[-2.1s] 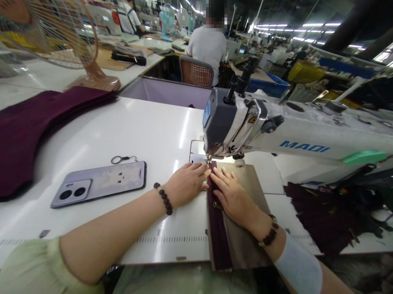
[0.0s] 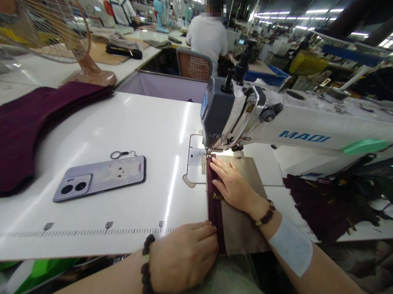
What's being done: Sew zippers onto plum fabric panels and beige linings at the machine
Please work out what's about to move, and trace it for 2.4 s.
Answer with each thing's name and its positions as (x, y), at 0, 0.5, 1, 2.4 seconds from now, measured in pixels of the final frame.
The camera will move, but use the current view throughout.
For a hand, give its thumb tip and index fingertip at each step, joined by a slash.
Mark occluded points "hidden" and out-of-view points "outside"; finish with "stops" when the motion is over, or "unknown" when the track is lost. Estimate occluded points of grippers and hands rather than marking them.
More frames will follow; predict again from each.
beige lining with zipper: (237, 212) (238, 216) (239, 209) (236, 203)
left hand: (220, 256)/(218, 258) (218, 260)/(212, 264) (196, 238)/(198, 235) unknown

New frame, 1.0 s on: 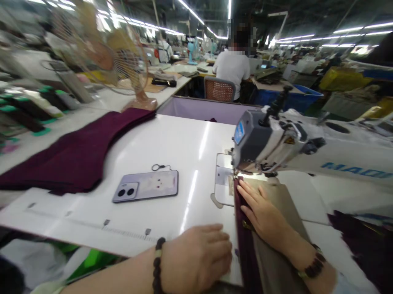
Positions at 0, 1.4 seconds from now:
beige lining with zipper: (273, 241) (268, 233)

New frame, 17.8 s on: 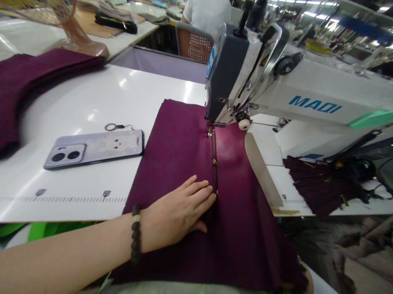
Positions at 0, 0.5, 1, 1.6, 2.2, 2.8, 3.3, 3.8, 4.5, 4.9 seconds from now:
plum fabric panel: (206, 184) (206, 178) (206, 175) (200, 170) (200, 169) (198, 169) (199, 165) (197, 158) (193, 145) (192, 139)
beige lining with zipper: (261, 171) (261, 170) (260, 167) (260, 165) (260, 164) (259, 164) (259, 160) (255, 153) (252, 144) (250, 143)
left hand: (212, 230)/(216, 198) (212, 229)/(219, 199) (213, 227)/(219, 200) (216, 227)/(221, 201) (217, 226)/(221, 200) (217, 227)/(221, 201) (217, 218)/(221, 195) (215, 201)/(219, 181) (211, 180)/(216, 164) (209, 170)/(215, 157)

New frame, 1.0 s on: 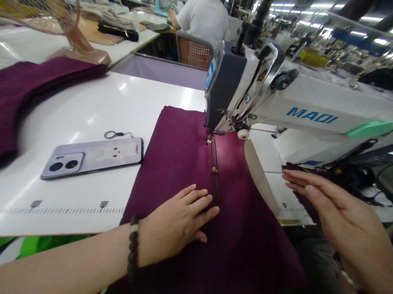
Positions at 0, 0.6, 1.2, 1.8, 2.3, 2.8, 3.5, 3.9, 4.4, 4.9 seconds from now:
plum fabric panel: (206, 184) (200, 178) (199, 177) (197, 177) (198, 173) (196, 166) (193, 152) (192, 146) stops
beige lining with zipper: (259, 176) (260, 174) (260, 172) (258, 172) (258, 168) (254, 160) (251, 152) (249, 150) (253, 151) (253, 150)
left hand: (213, 238)/(219, 210) (216, 239)/(221, 210) (216, 237)/(220, 209) (217, 238)/(221, 210) (217, 229)/(220, 204) (215, 210)/(219, 189) (210, 188)/(215, 172) (208, 178)/(214, 164) (207, 177)/(213, 162) (211, 180)/(216, 164)
right hand: (296, 187)/(280, 175) (224, 190)/(215, 170) (224, 187)/(215, 171) (224, 188)/(215, 171) (223, 183)/(215, 166) (221, 170)/(213, 156) (218, 154)/(212, 143) (216, 150)/(211, 143) stops

